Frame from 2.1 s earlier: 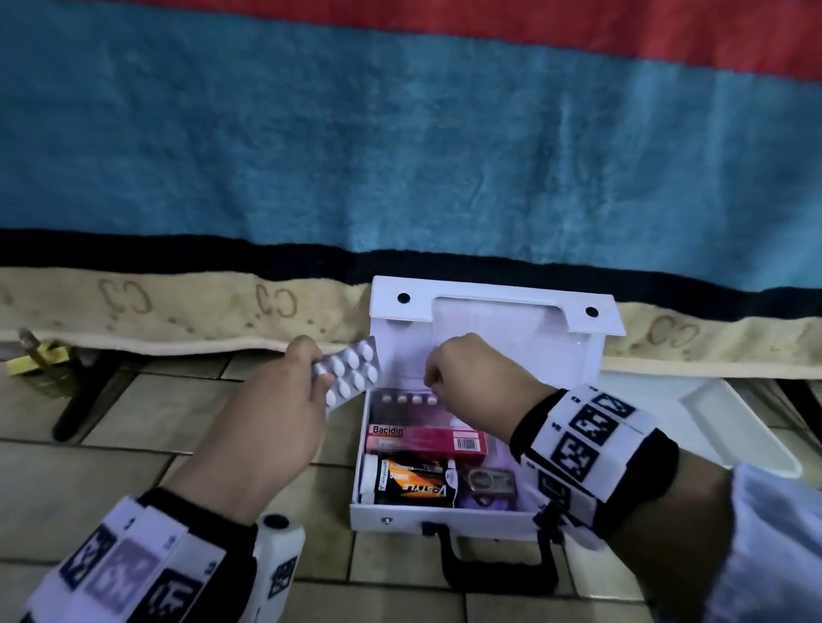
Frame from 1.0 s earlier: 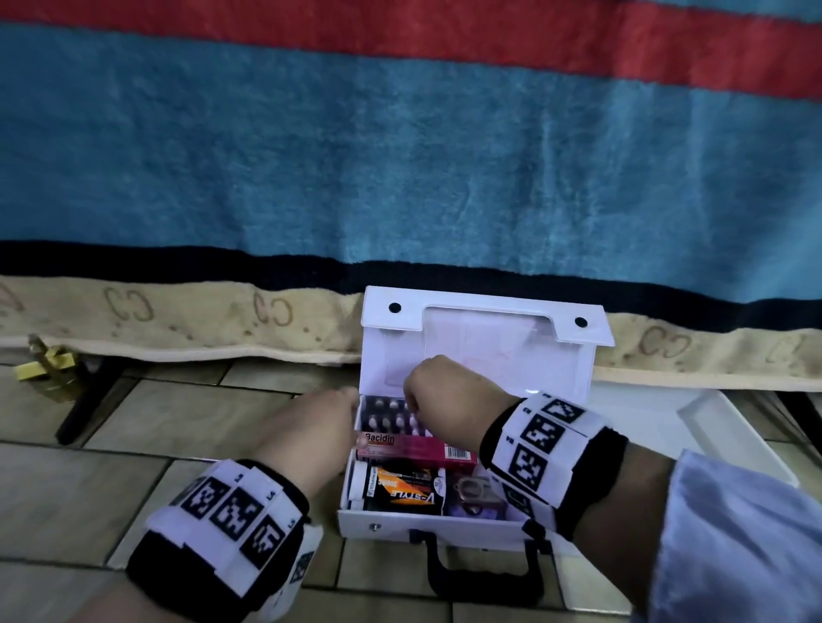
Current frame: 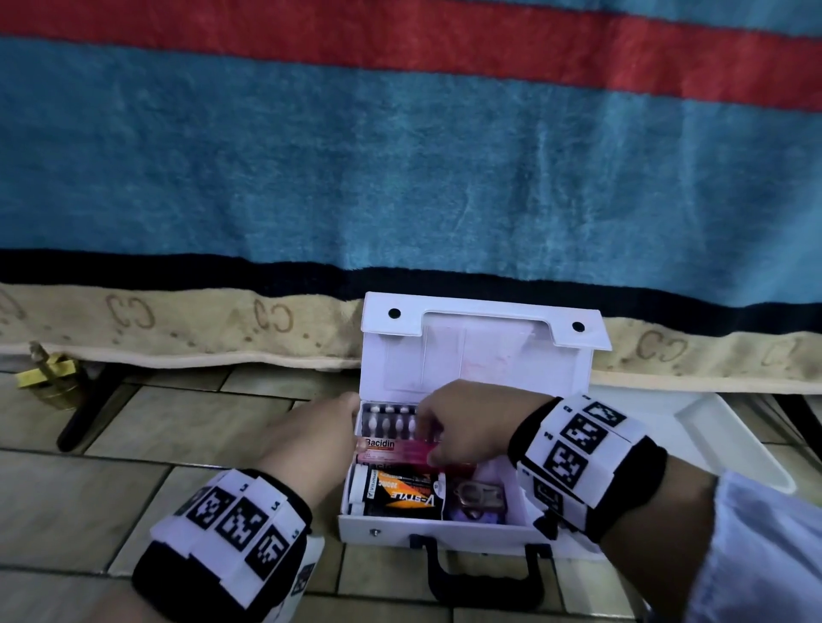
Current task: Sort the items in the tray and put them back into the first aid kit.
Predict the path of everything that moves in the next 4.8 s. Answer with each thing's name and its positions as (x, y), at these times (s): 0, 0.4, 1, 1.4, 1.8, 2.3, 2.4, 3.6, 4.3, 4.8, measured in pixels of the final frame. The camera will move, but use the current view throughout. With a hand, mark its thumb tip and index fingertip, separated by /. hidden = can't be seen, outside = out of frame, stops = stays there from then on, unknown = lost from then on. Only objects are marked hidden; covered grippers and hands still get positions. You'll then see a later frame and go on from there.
blue-labelled bandage roll: hidden hidden hidden hidden (693, 545) (693, 545) (702, 549) (564, 502) stops
left hand: (346, 432)/(355, 417) (348, 430)/(360, 420) (348, 429)/(360, 418) (366, 436)/(360, 411) (500, 465)/(487, 426) (712, 560)/(692, 529) (722, 578)/(718, 546) (552, 499)/(587, 506) (807, 552)/(783, 531) outside
right hand: (426, 457)/(426, 438) (426, 443)/(427, 433) (446, 416)/(426, 424) (505, 385)/(510, 376) (772, 492)/(781, 506) outside outside outside outside outside

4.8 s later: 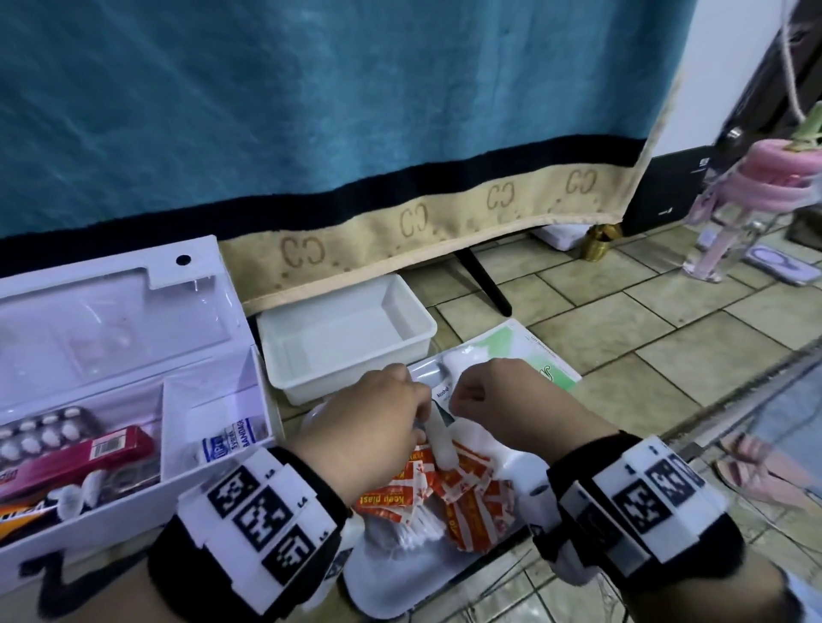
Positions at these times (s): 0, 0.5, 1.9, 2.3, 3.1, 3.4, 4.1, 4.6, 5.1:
flat white gauze pad: (438, 437) (435, 429) (187, 342) (206, 382) hidden hidden hidden hidden hidden
small bag of cotton wool: (464, 361) (464, 361) (456, 351) (471, 289) (203, 396) (196, 405) (198, 411) (214, 407) (214, 407)
bunch of orange plasters: (396, 489) (396, 489) (396, 489) (396, 489) (396, 489) (396, 489) (396, 489) (396, 489) (409, 473)
left hand: (433, 423)/(433, 415) (424, 432)/(434, 424) (150, 352)/(150, 333) (175, 360)/(176, 349) (102, 509)/(93, 515) (88, 498)/(108, 501) (104, 498)/(107, 503) (112, 492)/(104, 502) (407, 540)/(425, 502)
right hand: (454, 401)/(464, 416) (484, 440)/(498, 419) (459, 375)/(486, 362) (484, 302)/(503, 303) (227, 348)/(212, 355) (223, 372)/(207, 373) (228, 406)/(231, 406) (376, 340)/(348, 332) (467, 512)/(461, 458)

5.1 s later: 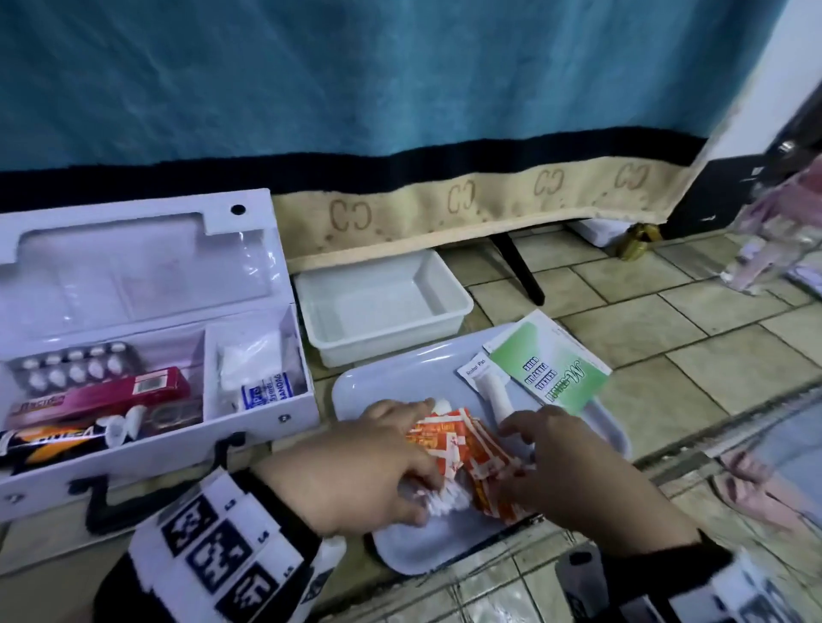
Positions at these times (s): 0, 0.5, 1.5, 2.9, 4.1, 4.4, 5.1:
white gauze roll: (439, 407) (439, 407) (455, 321) (178, 353) (232, 363) (243, 365) (243, 365)
white gauze roll: (498, 399) (502, 390) (511, 360) (259, 371) (252, 375) stops
bag of cotton swabs: (444, 496) (444, 496) (444, 496) (444, 496) (444, 496) (402, 440) (439, 356)
bunch of orange plasters: (437, 443) (395, 411) hidden hidden (368, 417) (389, 407) (391, 416)
left hand: (437, 504)/(455, 472) (407, 440)/(386, 419) (461, 355)/(473, 324) (170, 390)/(197, 378) (290, 348)/(299, 339) (371, 435)/(381, 415) (379, 453)/(392, 433)
right hand: (494, 485)/(490, 435) (505, 398)/(509, 411) (512, 386)/(495, 382) (273, 366)/(243, 350) (436, 373)/(429, 365) (386, 459)/(408, 417) (455, 360)/(449, 347)

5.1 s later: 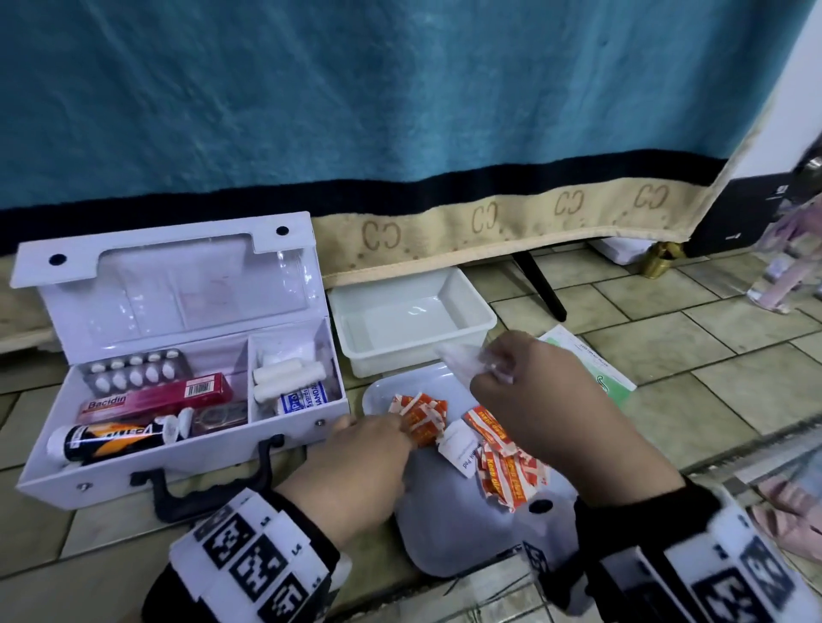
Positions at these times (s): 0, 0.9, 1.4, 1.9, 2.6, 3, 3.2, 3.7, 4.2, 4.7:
bag of cotton swabs: (470, 364) (266, 348) (267, 350) (284, 356) stops
green first aid guide: (593, 366) (593, 366) (593, 366) (593, 366) (564, 384) (602, 310) (531, 275) (245, 308) (157, 203) (149, 194)
white lined card: hidden hidden hidden hidden hidden (560, 340) (486, 307) (92, 297) (35, 292) (71, 329)
left hand: (408, 459)/(420, 441) (184, 435)/(186, 441) (194, 436)/(189, 438) (212, 437)/(201, 433) (518, 337)/(509, 339) (537, 320)/(518, 302) (485, 282)/(485, 270) (50, 294)/(79, 279) (1, 265)/(18, 246) (71, 299)/(29, 300)
right hand: (483, 370)/(476, 358) (303, 327)/(283, 329) (299, 334)/(279, 342) (329, 323)/(306, 315) (575, 388)/(590, 353) (615, 301)/(614, 284) (547, 269)/(547, 259) (256, 296)/(251, 297) (167, 206)/(167, 211) (161, 197)/(154, 194)

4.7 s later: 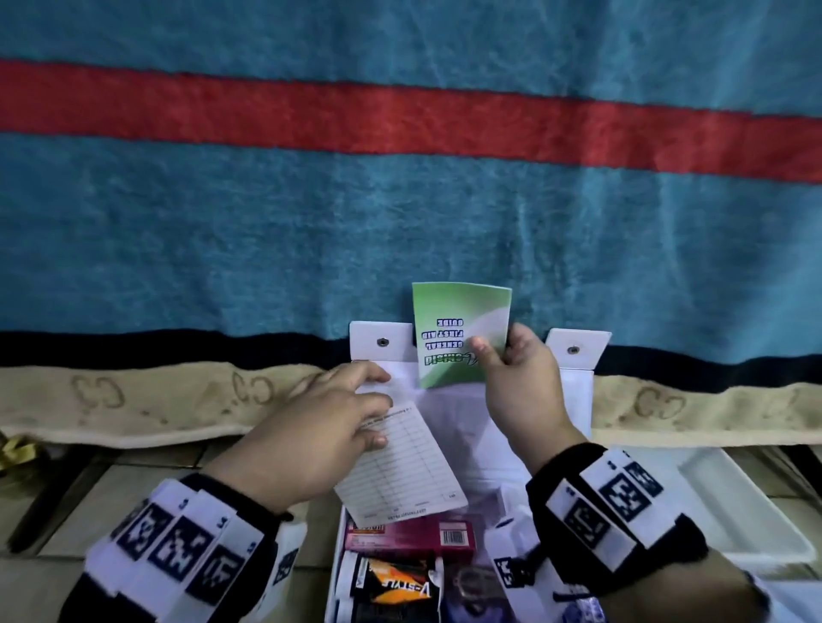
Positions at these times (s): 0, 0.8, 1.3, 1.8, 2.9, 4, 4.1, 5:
green first aid guide: (460, 334) (460, 383) (440, 394) (430, 433) (428, 443) hidden hidden (416, 439)
white lined card: (399, 468) (405, 483) (407, 484) (408, 485) (415, 505) (421, 437) (423, 443) (526, 385)
left hand: (396, 432)/(378, 433) (393, 448)/(391, 452) (397, 447)/(397, 450) (398, 453)/(397, 450) (409, 470)/(391, 481) (395, 393)/(406, 395) (399, 394)/(407, 406) (351, 439)/(415, 399)
right hand: (470, 338)/(471, 338) (480, 366)/(504, 379) (469, 391)/(474, 386) (439, 404)/(421, 394) (451, 412)/(425, 408) (455, 464)/(449, 445) (457, 449)/(443, 427) (571, 367)/(530, 363)

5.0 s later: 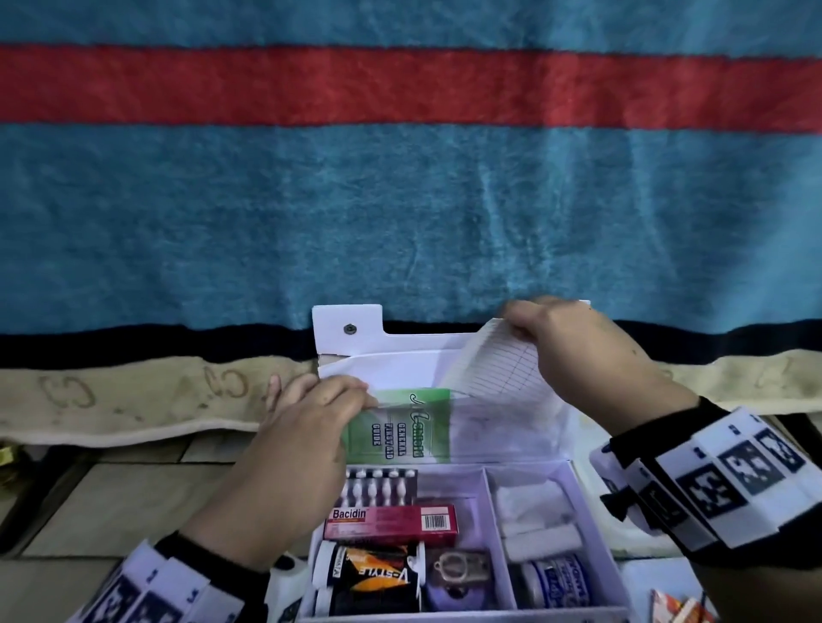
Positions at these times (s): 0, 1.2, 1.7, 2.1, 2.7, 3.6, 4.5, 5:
white lined card: (503, 365) (508, 426) stops
strip of orange plasters: hidden outside outside outside (813, 575) (461, 377) (450, 427) (453, 426)
left hand: (322, 428)/(388, 385) (481, 589)/(472, 569) (485, 621)/outside (475, 618)/outside (489, 617)/outside (480, 599)/outside (477, 593)/(483, 617) (477, 593)/outside
right hand: (549, 344)/(505, 342) (737, 458)/(728, 422) outside outside (821, 578)/outside (474, 373)/(464, 375) (444, 396)/(436, 397) (458, 404)/(454, 381)

